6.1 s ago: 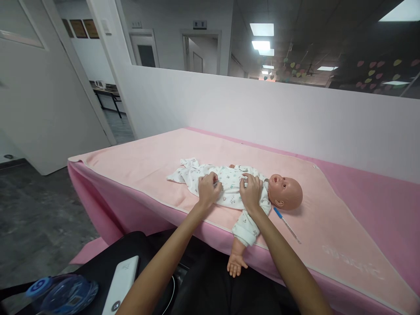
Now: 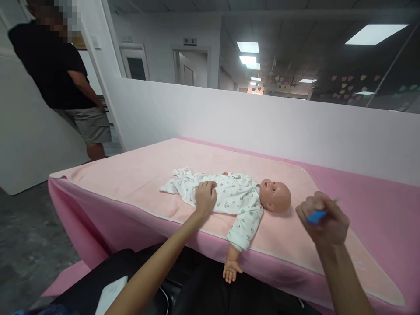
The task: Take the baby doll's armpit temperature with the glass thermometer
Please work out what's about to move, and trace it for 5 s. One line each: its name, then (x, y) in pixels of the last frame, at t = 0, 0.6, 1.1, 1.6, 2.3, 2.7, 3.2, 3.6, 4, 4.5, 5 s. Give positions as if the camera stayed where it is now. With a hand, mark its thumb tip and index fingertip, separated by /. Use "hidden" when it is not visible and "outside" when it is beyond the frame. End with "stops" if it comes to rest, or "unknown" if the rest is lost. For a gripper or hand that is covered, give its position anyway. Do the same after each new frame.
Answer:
glass thermometer with blue end: (325, 210) (293, 215) (280, 228) (281, 230) (275, 224) (283, 224) stops
left hand: (212, 190)/(216, 187) (212, 191)/(216, 189) (228, 192)/(233, 190) (254, 188)/(254, 189) (250, 187)/(253, 190) (249, 188)/(253, 189) (248, 188)/(251, 188) (250, 194)/(253, 187) stops
right hand: (285, 206)/(278, 223) (283, 206)/(273, 223) (274, 225)/(271, 226) (275, 231)/(270, 220) (274, 224)/(269, 218) (281, 225)/(280, 226) (281, 227)/(278, 230) (281, 228)/(278, 228) (284, 226)/(279, 227) stops

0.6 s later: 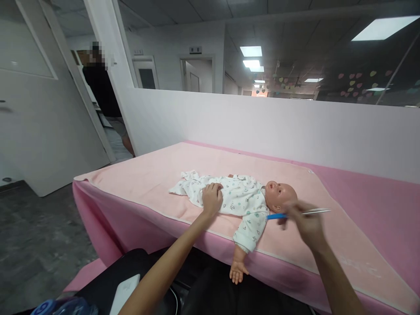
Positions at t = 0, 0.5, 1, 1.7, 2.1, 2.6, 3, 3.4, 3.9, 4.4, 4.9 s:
glass thermometer with blue end: (298, 214) (286, 227) (287, 230) (281, 224) (290, 224) (285, 226) (284, 225) (287, 226) stops
left hand: (218, 190)/(223, 188) (234, 192)/(239, 190) (260, 188)/(260, 188) (255, 187)/(259, 189) (254, 187)/(258, 189) (254, 188)/(257, 188) (256, 194)/(259, 186) (255, 193)/(258, 188) (255, 192)/(258, 188) (257, 192)/(259, 187) (252, 189)/(255, 188)
right hand: (288, 204)/(278, 221) (280, 224)/(277, 226) (281, 230)/(276, 219) (280, 224)/(275, 217) (288, 225)/(287, 226) (288, 227)/(285, 230) (288, 228)/(285, 228) (290, 226)/(286, 227) (291, 228)/(286, 227) (291, 226)/(286, 226) (256, 191)/(248, 183)

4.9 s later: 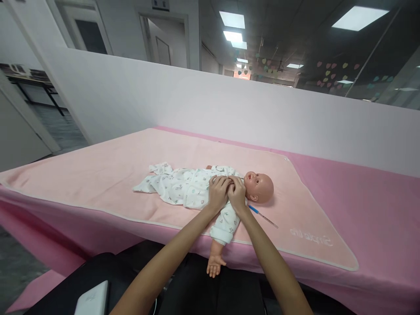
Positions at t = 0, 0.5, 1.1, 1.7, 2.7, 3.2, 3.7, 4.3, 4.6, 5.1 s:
left hand: (230, 184)/(233, 183) (229, 182)/(233, 181) (234, 180)/(235, 181) (230, 180)/(233, 181) (232, 181)/(232, 184) (232, 183)/(232, 186) (221, 187)/(223, 184) stops
right hand: (234, 186)/(226, 178) (234, 184)/(231, 174) (237, 183)/(236, 174) (236, 182)/(238, 175) (238, 183)/(232, 182) (239, 183)/(233, 181) (242, 185)/(235, 181) (226, 189)/(223, 189) (226, 186)/(223, 187) (226, 185)/(221, 185)

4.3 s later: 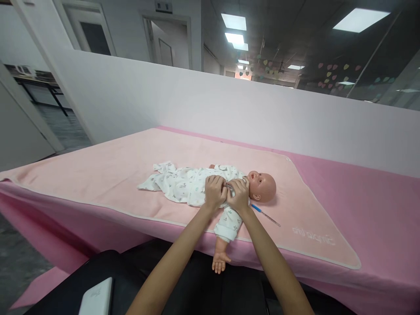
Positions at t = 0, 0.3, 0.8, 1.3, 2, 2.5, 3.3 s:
left hand: (224, 186)/(225, 188) (224, 184)/(226, 183) (224, 184)/(225, 185) (224, 181)/(226, 183) (214, 185)/(213, 186) (211, 183)/(213, 183) (205, 178)/(208, 171)

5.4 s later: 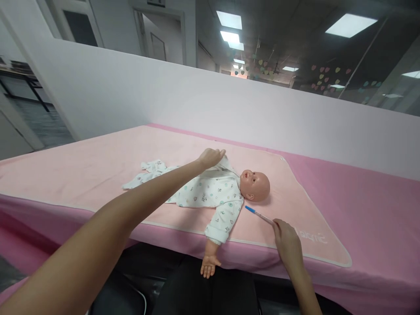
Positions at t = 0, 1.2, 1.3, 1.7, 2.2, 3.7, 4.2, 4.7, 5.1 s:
glass thermometer with blue end: (261, 217) (235, 168) (233, 164) (229, 169) hidden hidden hidden hidden hidden
left hand: (217, 158)/(220, 158) (226, 157)/(231, 160) (225, 158)/(232, 160) (204, 157)/(210, 161) (208, 175)/(207, 179) (222, 169)/(213, 176) stops

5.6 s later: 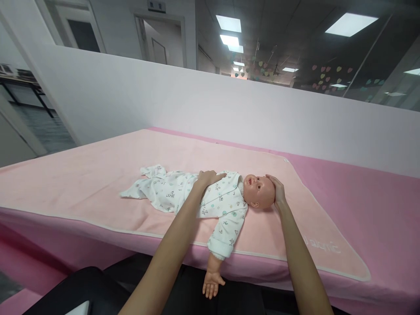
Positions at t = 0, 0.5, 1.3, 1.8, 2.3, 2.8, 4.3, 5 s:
glass thermometer with blue end: hidden hidden hidden hidden hidden hidden (246, 158) (273, 224)
left hand: (226, 174)/(217, 181) (226, 174)/(216, 181) (226, 173)/(216, 180) (225, 174)/(216, 180) (236, 194)/(239, 185) (229, 170)/(228, 175) (235, 178)/(238, 183) (234, 182)/(239, 183)
right hand: (268, 177)/(266, 176) (268, 177)/(265, 178) (268, 176)/(261, 180) (268, 176)/(259, 180) (268, 177)/(262, 180) (270, 178)/(269, 183) (271, 163)/(261, 168) (287, 231)/(285, 228)

